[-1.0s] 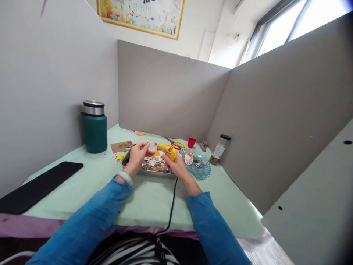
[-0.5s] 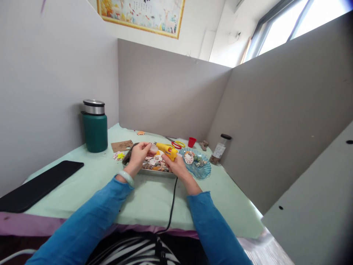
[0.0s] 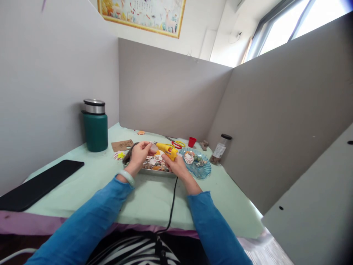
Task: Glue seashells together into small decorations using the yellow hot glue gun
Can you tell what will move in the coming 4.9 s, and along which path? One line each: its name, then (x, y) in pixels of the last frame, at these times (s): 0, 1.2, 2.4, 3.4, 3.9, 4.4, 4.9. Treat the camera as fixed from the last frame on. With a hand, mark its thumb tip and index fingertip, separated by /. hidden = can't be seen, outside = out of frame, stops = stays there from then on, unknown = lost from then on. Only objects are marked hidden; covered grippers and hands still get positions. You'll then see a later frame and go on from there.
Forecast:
yellow hot glue gun: (169, 150) (170, 150) (169, 150) (168, 151) (170, 148) (160, 160) (162, 164)
pale pink seashell piece: (153, 148) (154, 148) (152, 147) (153, 148) (150, 145) (153, 145) (161, 151)
left hand: (154, 143)/(152, 145) (154, 143)/(153, 145) (152, 142)/(150, 144) (154, 143)/(152, 146) (150, 141)/(148, 144) (152, 141)/(150, 144) (160, 146)/(159, 148)
right hand: (162, 154)/(165, 161) (163, 154)/(166, 161) (163, 154)/(166, 161) (162, 155)/(164, 161) (164, 153)/(165, 157) (159, 163)/(164, 160) (167, 150)/(168, 153)

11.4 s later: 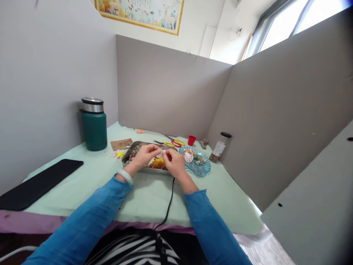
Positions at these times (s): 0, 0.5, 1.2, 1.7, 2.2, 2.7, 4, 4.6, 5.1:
yellow hot glue gun: (159, 162) (159, 162) (159, 162) (159, 162) (159, 162) (159, 162) (160, 158) (170, 144) (168, 145)
pale pink seashell piece: (161, 154) (161, 154) (161, 153) (161, 150) (162, 152) (161, 152) (153, 146) (148, 145) (152, 147)
left hand: (163, 151)/(160, 153) (164, 151)/(162, 152) (163, 151)/(161, 152) (164, 150)/(162, 150) (164, 151)/(162, 150) (162, 149)/(159, 150) (156, 144)/(154, 148) (149, 144)/(148, 144) (154, 145)/(152, 147)
right hand: (165, 153)/(165, 158) (166, 153)/(166, 158) (165, 153)/(164, 156) (165, 152)/(165, 153) (166, 151)/(167, 154) (166, 151)/(167, 155) (159, 165)/(163, 157) (168, 147)/(169, 148) (165, 152)/(166, 156)

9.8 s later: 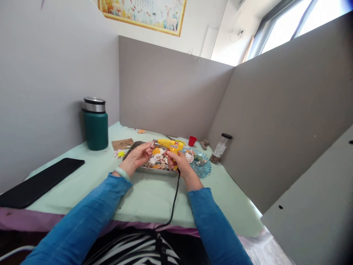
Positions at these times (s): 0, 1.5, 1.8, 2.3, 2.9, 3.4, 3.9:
yellow hot glue gun: (172, 146) (169, 148) (169, 148) (169, 148) (168, 149) (160, 159) (160, 159)
pale pink seashell piece: (151, 145) (150, 145) (150, 145) (150, 145) (150, 146) (153, 145) (157, 152)
left hand: (153, 143)/(153, 143) (155, 144)/(151, 144) (156, 144)/(151, 145) (156, 145)/(152, 145) (156, 146)/(152, 145) (157, 145)/(154, 144) (162, 149)/(159, 149)
right hand: (167, 152)/(166, 156) (163, 153)/(170, 164) (163, 154)/(169, 164) (163, 154)/(169, 164) (163, 154)/(169, 164) (164, 153)/(165, 155) (164, 153)/(165, 158)

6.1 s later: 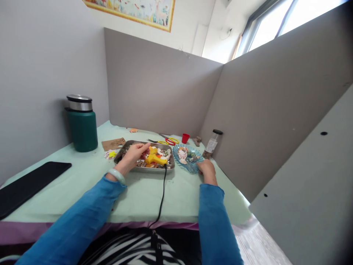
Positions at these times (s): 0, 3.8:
left hand: (152, 143)/(148, 152) (223, 179)/(224, 186)
right hand: (199, 166)/(200, 167) (145, 152)/(148, 154)

